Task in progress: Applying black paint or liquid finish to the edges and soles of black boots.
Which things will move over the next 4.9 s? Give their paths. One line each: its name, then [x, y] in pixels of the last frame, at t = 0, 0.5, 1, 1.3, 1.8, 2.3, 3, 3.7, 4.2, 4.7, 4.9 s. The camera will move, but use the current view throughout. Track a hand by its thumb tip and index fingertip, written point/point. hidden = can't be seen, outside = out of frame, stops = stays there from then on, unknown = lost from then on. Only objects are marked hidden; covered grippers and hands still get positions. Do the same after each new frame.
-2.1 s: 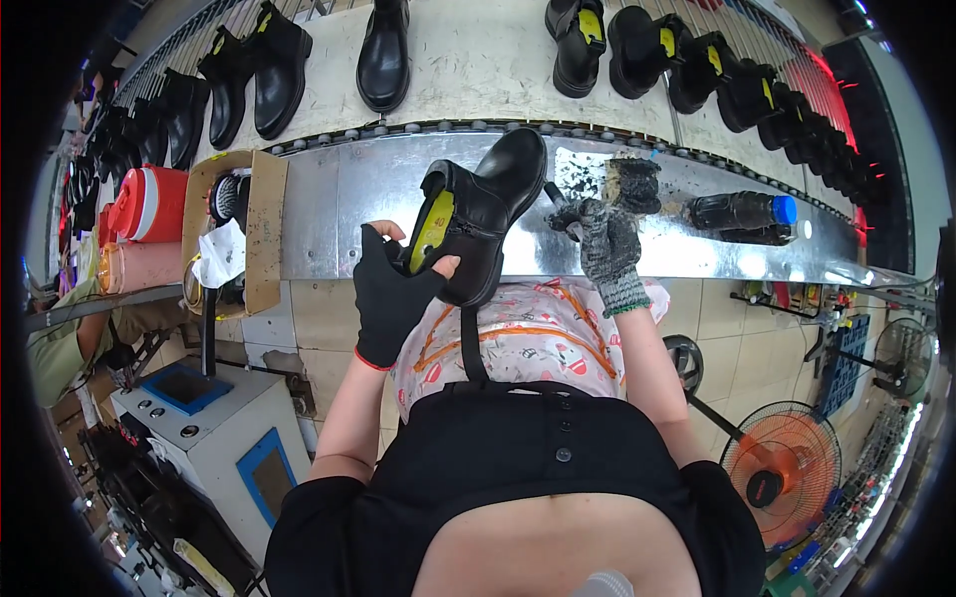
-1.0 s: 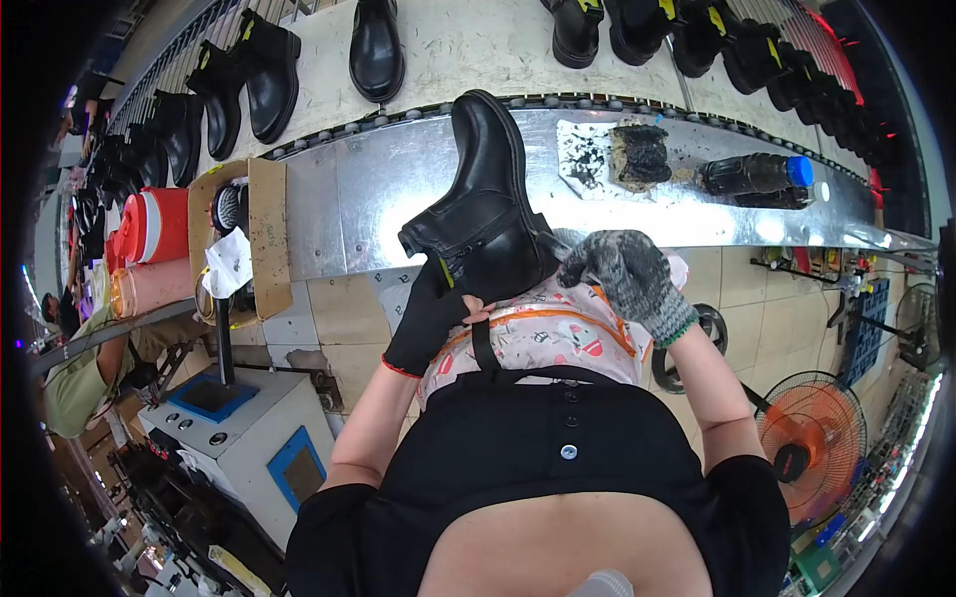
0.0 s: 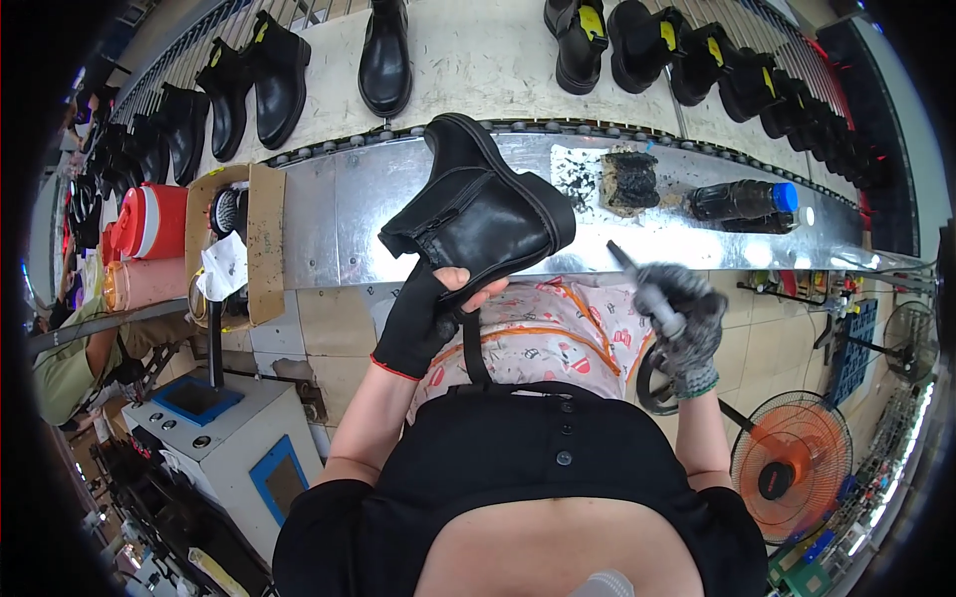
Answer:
black ankle boot with yellow insole: [478, 212] [487, 40] [497, 26] stops
black ankle boot with yellow insole: [385, 58] [385, 58] [385, 58] [384, 31] [379, 68] [429, 166] [429, 188] [426, 188] [430, 183] [398, 174] [387, 169]
paint syringe barrel: [632, 270] [629, 239] [629, 244] [630, 250] [628, 245] [623, 236] [629, 237] [573, 177] [554, 172] [509, 167] [488, 174]
left hand: [460, 273]/[475, 247] [476, 59]/[475, 56] [473, 36]/[431, 27] [416, 70]/[370, 57] [402, 96]/[364, 88] [443, 221]/[401, 177] [382, 60]/[420, 116] [362, 103]/[425, 193] [360, 108]/[424, 195] [319, 97]/[382, 159] [297, 101]/[356, 149]
right hand: [659, 285]/[644, 267] [605, 241]/[609, 236] [604, 245]/[610, 241] [605, 250]/[611, 245] [601, 246]/[606, 241] [598, 242]/[603, 233] [623, 254]/[636, 241] [579, 259]/[582, 211] [556, 262]/[557, 207] [523, 231]/[514, 207] [505, 217]/[496, 212]

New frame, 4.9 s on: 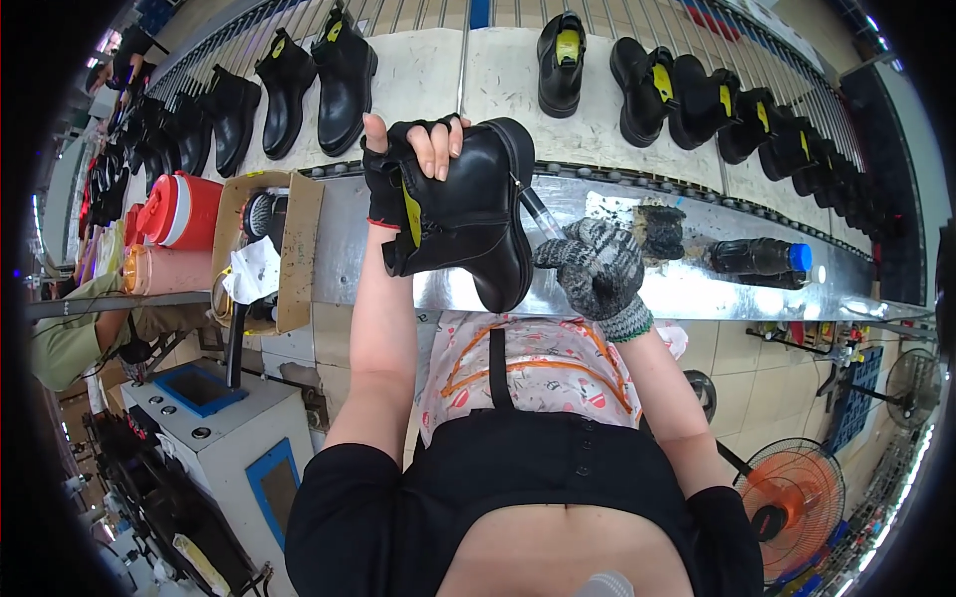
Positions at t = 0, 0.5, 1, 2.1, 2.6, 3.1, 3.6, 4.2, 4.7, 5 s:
black ankle boot with yellow insole: [468, 212] [450, 203] [444, 198] [460, 206] [463, 242] [504, 264] [520, 270] [529, 256] [522, 228] [510, 122]
paint syringe barrel: [541, 216] [523, 238] [543, 268] [593, 264] [596, 257] [576, 262] [585, 293] [617, 326] [641, 303] [633, 278]
syringe plunger: hidden hidden hidden [616, 289] [614, 280] hidden hidden hidden [638, 331] hidden
left hand: [361, 117]/[417, 177] [343, 118]/[395, 162] [338, 117]/[390, 147] [405, 143]/[372, 127] [423, 228]/[368, 214] [475, 316]/[454, 277] [505, 326]/[510, 301] [511, 293]/[522, 290] [473, 248]/[508, 246] [486, 133]/[496, 131]
right hand: [552, 261]/[544, 254] [537, 273]/[531, 269] [558, 296]/[556, 290] [624, 257]/[605, 269] [615, 253]/[600, 264] [607, 267]/[585, 282] [613, 300]/[595, 316] [638, 364]/[621, 366] [635, 330]/[648, 308] [623, 294]/[633, 275]

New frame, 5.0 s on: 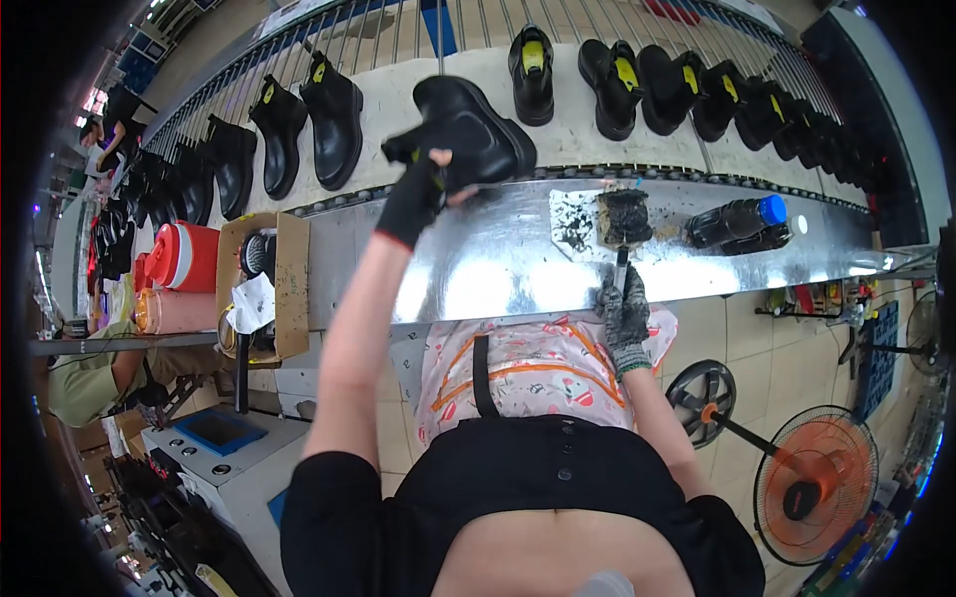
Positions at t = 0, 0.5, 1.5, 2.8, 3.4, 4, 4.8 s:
black ankle boot with yellow insole: [466, 134] [470, 83] [502, 79] stops
paint syringe barrel: [620, 270] [620, 278] [611, 286] [601, 263] [601, 276] [599, 256] [595, 263]
left hand: [447, 149]/[459, 147] [480, 69]/[448, 59] [511, 230]/[500, 197] [502, 224]/[492, 194] [509, 228]/[498, 197] [504, 228]/[493, 196] [585, 296]/[586, 267]
right hand: [611, 287]/[620, 267] [607, 290]/[608, 276] [587, 299]/[591, 298] [578, 277]/[581, 272] [581, 276]/[586, 273] [582, 269]/[579, 270] [622, 282]/[626, 285]

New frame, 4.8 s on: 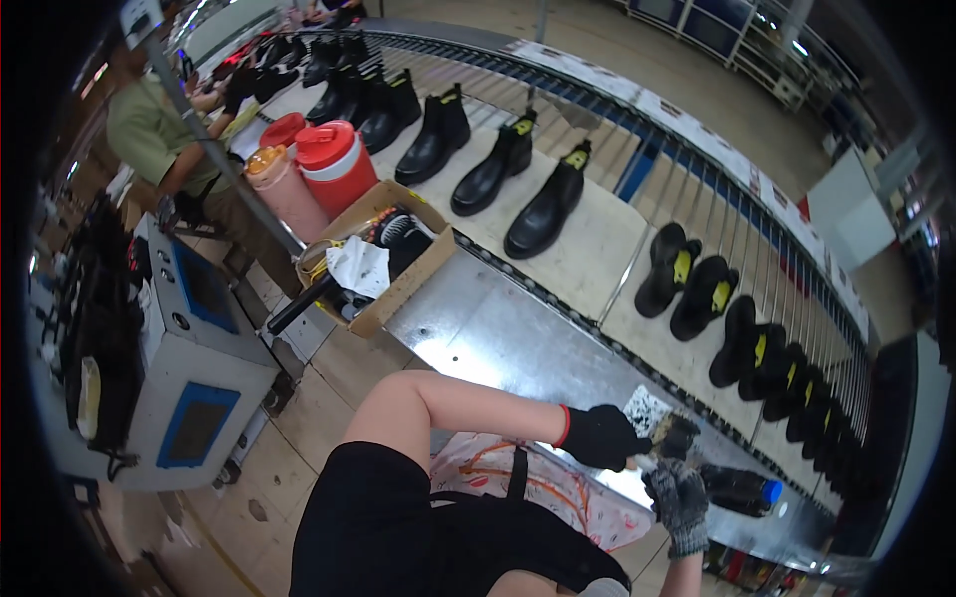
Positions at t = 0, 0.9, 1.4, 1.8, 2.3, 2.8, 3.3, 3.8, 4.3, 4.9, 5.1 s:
paint syringe barrel: [645, 452] [649, 500] [638, 500] [604, 437] [638, 354] [577, 368] [565, 375] [616, 413] [609, 353] [626, 401] [629, 406]
syringe plunger: hidden [681, 517] [672, 516] [722, 526] [633, 435] [617, 441] stops
plastic bottle of black paint: [736, 485] [736, 485] [736, 485] [736, 485] [736, 485] [736, 485] [743, 475] [638, 486] [626, 430] [689, 412] [692, 412]
blue bottle cap: [771, 491] [771, 491] [771, 491] [771, 491] [771, 491] [771, 491] [769, 479] [667, 435] [628, 359] hidden hidden
left hand: [623, 470]/[634, 450] [636, 513]/[648, 478] [619, 516]/[637, 482] [607, 454]/[617, 407] [632, 369]/[634, 340] [585, 384]/[584, 384] [577, 391]/[575, 391] [637, 439]/[662, 420] [623, 382]/[630, 359] [624, 417]/[655, 383] [629, 421]/[658, 387]
right hand: [657, 476]/[654, 479] [680, 539]/[714, 513] [667, 545]/[683, 528] [734, 551]/[740, 538] [627, 444]/[634, 433] [711, 493]/[729, 487] [732, 459]/[747, 479] [625, 505]/[642, 450] [606, 457]/[629, 419] [698, 425]/[709, 384] [701, 425]/[714, 381]

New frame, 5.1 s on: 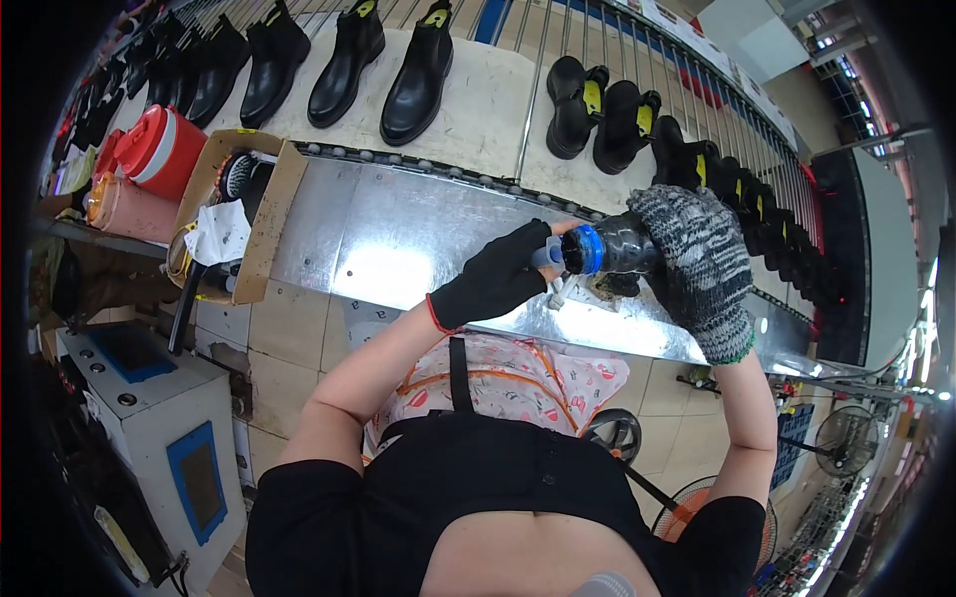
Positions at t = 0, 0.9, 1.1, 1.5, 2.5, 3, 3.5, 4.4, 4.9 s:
left hand: [555, 274]/[576, 226] [565, 277]/[575, 229] [566, 278]/[575, 230] [567, 276]/[569, 243] [566, 276]/[572, 241] [569, 278]/[569, 232] [568, 276]/[575, 240] stops
right hand: [644, 257]/[643, 203] [671, 237]/[649, 192] [673, 237]/[651, 191] [675, 236]/[656, 189] [664, 247]/[653, 197] stops

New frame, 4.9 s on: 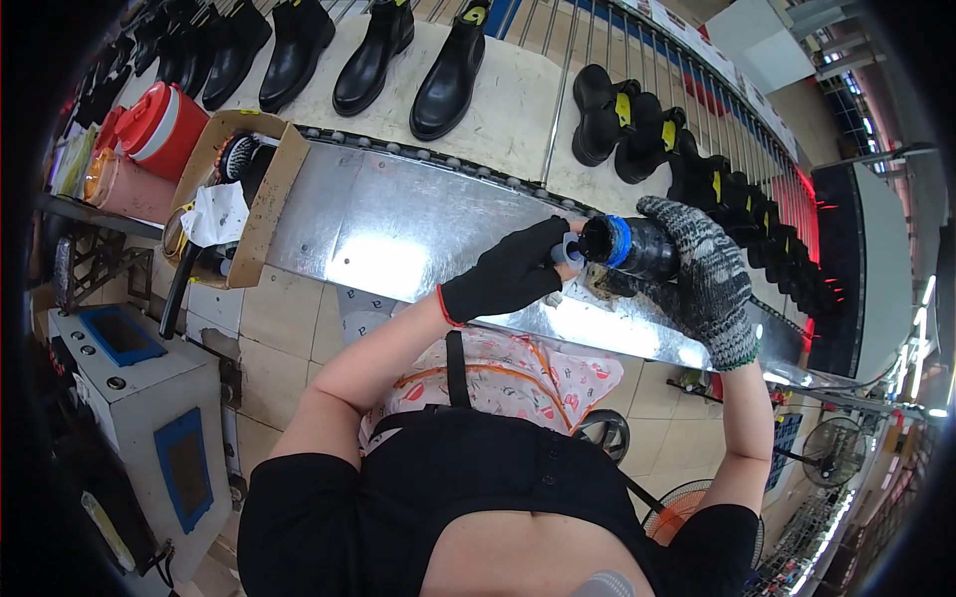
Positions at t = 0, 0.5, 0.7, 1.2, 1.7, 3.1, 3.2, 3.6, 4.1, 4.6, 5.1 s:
paint syringe barrel: [568, 252] [566, 240] [570, 228] [572, 203] [592, 223] [515, 221] [506, 222] [499, 227] [507, 240] [591, 274] [600, 279]
syringe plunger: [554, 298] [554, 298] [554, 298] [554, 298] [554, 298] [554, 298] [554, 298] [554, 298] [606, 293] [630, 304] [632, 305]
plastic bottle of black paint: [647, 249] [635, 291] [615, 316] [573, 294] [593, 320] [704, 306] stops
blue bottle cap: hidden hidden hidden [588, 225] [604, 260] [743, 312] stops
left hand: [569, 273]/[582, 234] [562, 268]/[587, 214] [569, 251]/[582, 202] [590, 234]/[594, 189] [599, 274]/[597, 230] [552, 254]/[566, 221] [544, 252]/[559, 222] [537, 253]/[551, 231] [541, 264]/[552, 246] [591, 290]/[592, 275] [600, 291]/[594, 278]
right hand: [641, 267]/[651, 207] [625, 330]/[608, 259] [622, 339]/[595, 281] [553, 311]/[578, 243] [570, 319]/[589, 272] [697, 297]/[725, 308] [695, 293]/[724, 306] [642, 325]/[647, 303] [602, 313]/[607, 305] [643, 326]/[638, 305] [636, 323]/[647, 301]

